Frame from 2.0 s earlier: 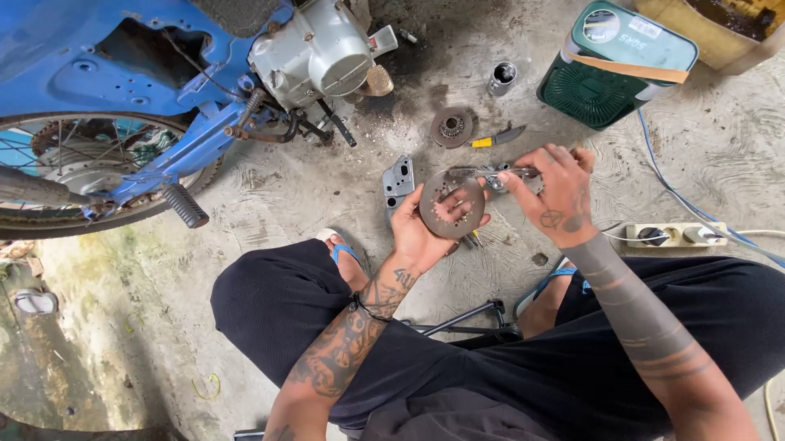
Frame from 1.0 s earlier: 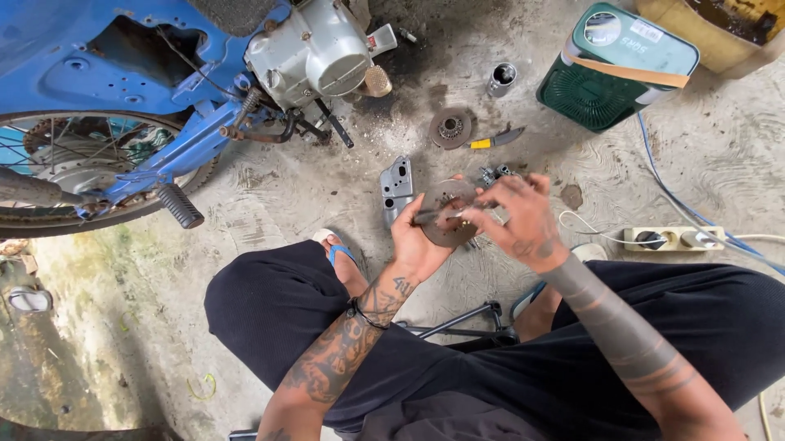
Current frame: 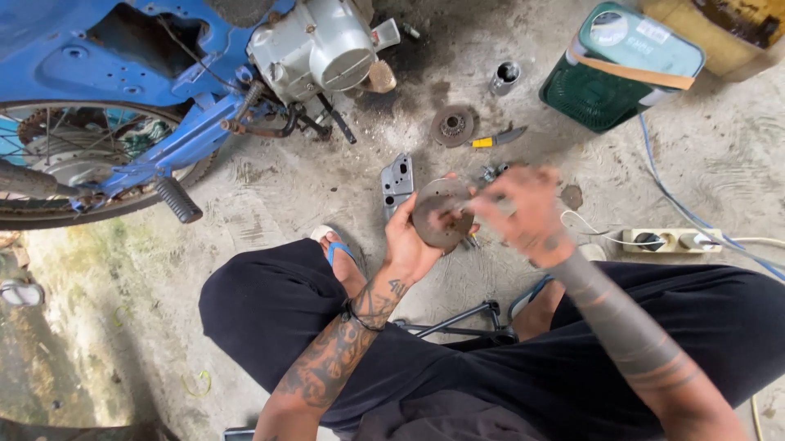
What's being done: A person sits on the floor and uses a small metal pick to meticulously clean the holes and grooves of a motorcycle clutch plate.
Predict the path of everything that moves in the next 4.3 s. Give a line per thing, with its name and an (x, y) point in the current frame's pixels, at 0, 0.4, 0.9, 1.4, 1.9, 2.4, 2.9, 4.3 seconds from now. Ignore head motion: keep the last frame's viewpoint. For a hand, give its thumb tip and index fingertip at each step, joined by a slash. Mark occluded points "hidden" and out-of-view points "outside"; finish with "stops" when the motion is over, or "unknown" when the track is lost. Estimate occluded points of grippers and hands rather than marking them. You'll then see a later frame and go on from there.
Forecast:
round toothed clutch plate: (443, 213) (445, 207) (448, 211) (453, 212) (433, 196) (443, 205) (449, 211) (452, 211)
thin brush-like metal pick: (478, 202) (460, 206) (469, 209) (490, 200) (477, 215) (477, 194) (496, 181) (494, 180)
left hand: (412, 188)/(450, 169) (409, 185)/(447, 175) (417, 187)/(456, 179) (423, 189)/(458, 173) (394, 181)/(435, 154) (406, 186)/(438, 176) (413, 186)/(449, 179) (419, 184)/(454, 177)
right hand: (470, 194)/(489, 192) (450, 210)/(469, 203) (455, 213)/(475, 209) (468, 199)/(491, 197) (469, 220)/(487, 211) (467, 199)/(484, 199) (491, 181)/(509, 182) (491, 177)/(514, 176)

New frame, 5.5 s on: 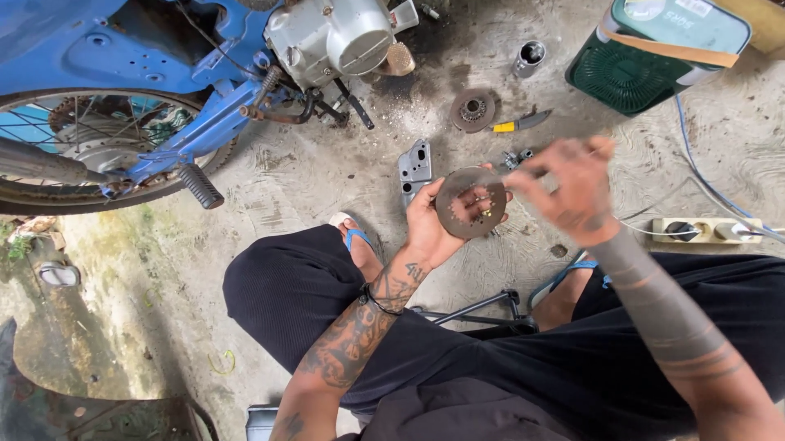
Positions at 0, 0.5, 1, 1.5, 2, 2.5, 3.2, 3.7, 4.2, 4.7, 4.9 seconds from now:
round toothed clutch plate: (471, 202) (466, 204) (469, 203) (464, 200) (468, 202) (467, 200) (450, 184) (477, 202) (475, 199) (462, 187) (472, 195)
thin brush-like metal pick: (508, 173) (487, 201) (511, 171) (502, 179) (489, 199) (504, 176) (533, 179) (515, 177) (525, 169) (533, 167) (516, 173)
left hand: (441, 174)/(487, 161) (432, 176)/(463, 175) (434, 175)/(473, 169) (428, 176)/(472, 164) (434, 171)/(471, 171) (431, 173)/(469, 166) (418, 168)/(458, 144) (440, 178)/(473, 174) (440, 171)/(475, 168) (431, 166)/(474, 148) (435, 170)/(476, 159)
right hand: (500, 175)/(524, 170) (475, 205)/(497, 194) (512, 168)/(533, 171) (491, 179)/(518, 179) (474, 206)/(497, 197) (499, 175)/(522, 177) (527, 183)/(548, 176) (506, 176)/(527, 174) (514, 166)/(541, 163) (524, 173)/(548, 164) (507, 174)/(529, 170)

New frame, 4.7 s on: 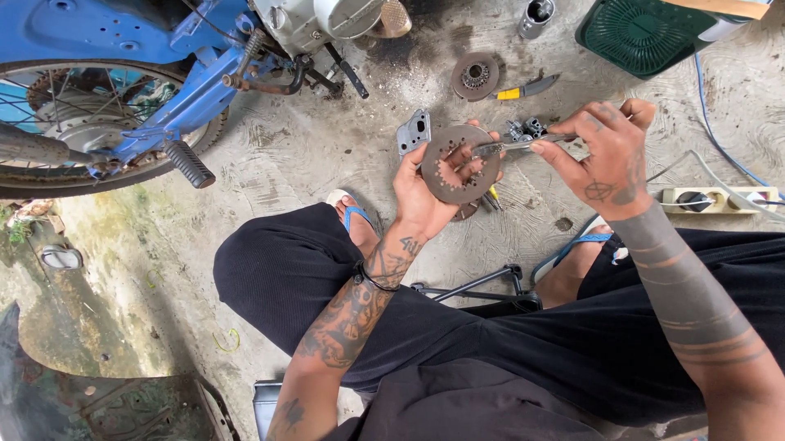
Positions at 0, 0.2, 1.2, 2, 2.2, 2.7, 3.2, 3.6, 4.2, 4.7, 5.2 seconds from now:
round toothed clutch plate: (461, 164) (471, 173) (461, 166) (469, 176) (471, 177) (455, 160) (458, 166) (467, 175) (474, 181) (449, 159) (464, 171)
thin brush-like metal pick: (537, 141) (518, 148) (535, 144) (516, 151) (506, 162) (508, 171) (532, 149) (523, 150) (501, 169) (509, 171) (535, 146)
left hand: (427, 143)/(473, 122) (432, 147)/(475, 134) (425, 146)/(471, 124) (435, 150)/(475, 136) (439, 149)/(479, 137) (415, 136)/(459, 117) (423, 146)/(467, 123) (434, 154)/(481, 133) (436, 156)/(472, 143) (406, 140)/(452, 113) (431, 151)/(475, 127)
right hand: (527, 148)/(553, 137) (508, 149)/(533, 145) (524, 148)/(551, 139) (506, 149)/(530, 144) (494, 162)/(518, 155) (494, 174)/(521, 164) (526, 153)/(550, 144) (518, 153)/(542, 147) (491, 170)/(512, 163) (497, 173)/(521, 167) (529, 148)/(555, 142)

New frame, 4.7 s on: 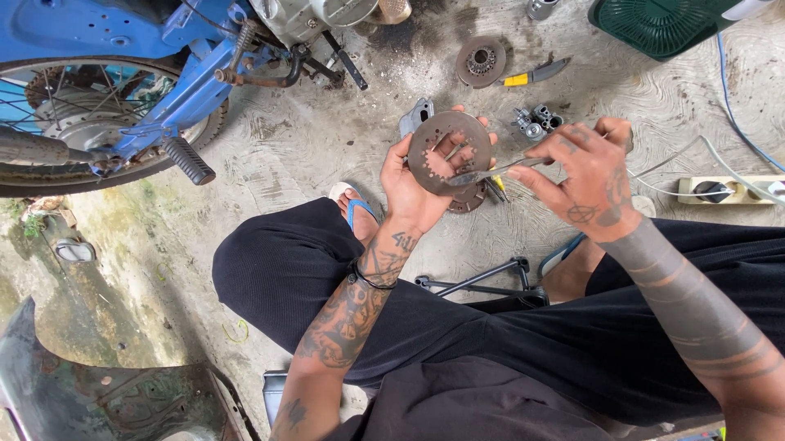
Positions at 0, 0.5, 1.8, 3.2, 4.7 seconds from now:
round toothed clutch plate: (450, 153) (466, 165) (447, 150) (458, 156) (455, 152)
thin brush-like metal pick: (513, 167) (541, 138) (530, 139) (543, 133) (526, 161)
left hand: (405, 133)/(453, 104) (431, 144)/(478, 119) (404, 122)/(454, 96) (421, 135)/(469, 109) (419, 137)/(462, 106)
right hand: (500, 169)/(526, 161) (535, 141)/(563, 134) (515, 143)/(542, 134) (529, 133)/(563, 126) (510, 164)/(538, 150)

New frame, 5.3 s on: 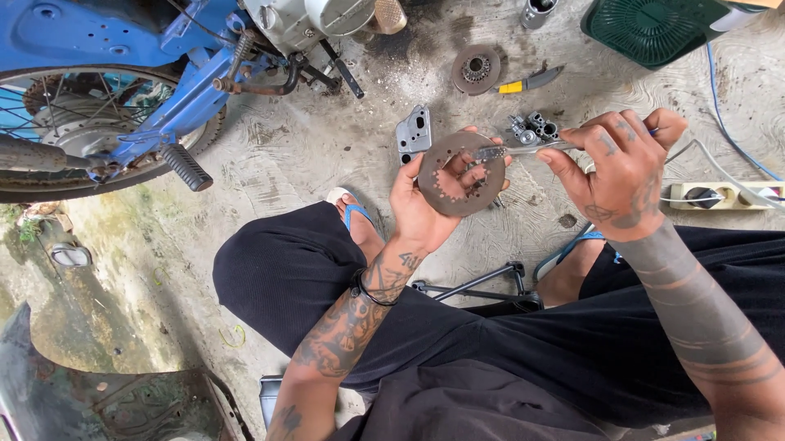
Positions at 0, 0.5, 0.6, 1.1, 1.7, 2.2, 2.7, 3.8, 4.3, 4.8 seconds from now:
round toothed clutch plate: (461, 174) (479, 185) (471, 178) (432, 161) (451, 166) (450, 166) (461, 170) (477, 178) stops
thin brush-like metal pick: (549, 146) (526, 165) (514, 174) (541, 152) (502, 186) (552, 130) (497, 179) (520, 146) (511, 156) (549, 130)
left hand: (424, 156)/(471, 127) (443, 162)/(491, 143) (436, 157)/(483, 134) (383, 144)/(433, 109) (405, 147)/(444, 135) (414, 150)/(458, 124) (429, 149)/(475, 126) (441, 155)/(493, 134) (434, 152)/(482, 134) (438, 150)/(479, 140)
right hand: (530, 147)/(561, 139) (509, 168)/(538, 160) (505, 174)/(526, 163) (520, 154)/(549, 142) (488, 190)/(515, 176) (529, 134)/(570, 126) (484, 184)/(505, 166) (505, 148)/(533, 142) (501, 154)/(527, 149) (529, 131)/(564, 125)

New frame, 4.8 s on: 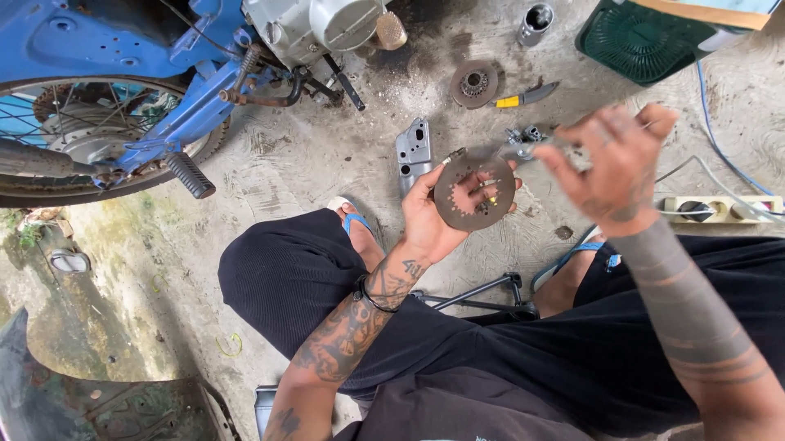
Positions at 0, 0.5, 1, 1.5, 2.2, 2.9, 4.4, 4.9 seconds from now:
round toothed clutch plate: (475, 189) (477, 182) (458, 179) (444, 163) (436, 168) (441, 172) (444, 167) (461, 179)
thin brush-like metal pick: (546, 142) (512, 160) (570, 142) (535, 172) (525, 171) (494, 203) (538, 152) (498, 186)
left hand: (439, 161)/(479, 151) (442, 151)/(478, 146) (420, 153)/(471, 131) (405, 146)/(449, 120) (399, 152)/(444, 127) (405, 157)/(445, 130) (405, 150)/(450, 123) (426, 156)/(474, 136)
right hand: (527, 143)/(560, 138) (502, 163)/(523, 148) (553, 140)/(578, 135) (522, 168)/(546, 166) (516, 177)/(539, 169) (483, 206)/(502, 196) (522, 152)/(555, 148) (489, 188)/(509, 177)

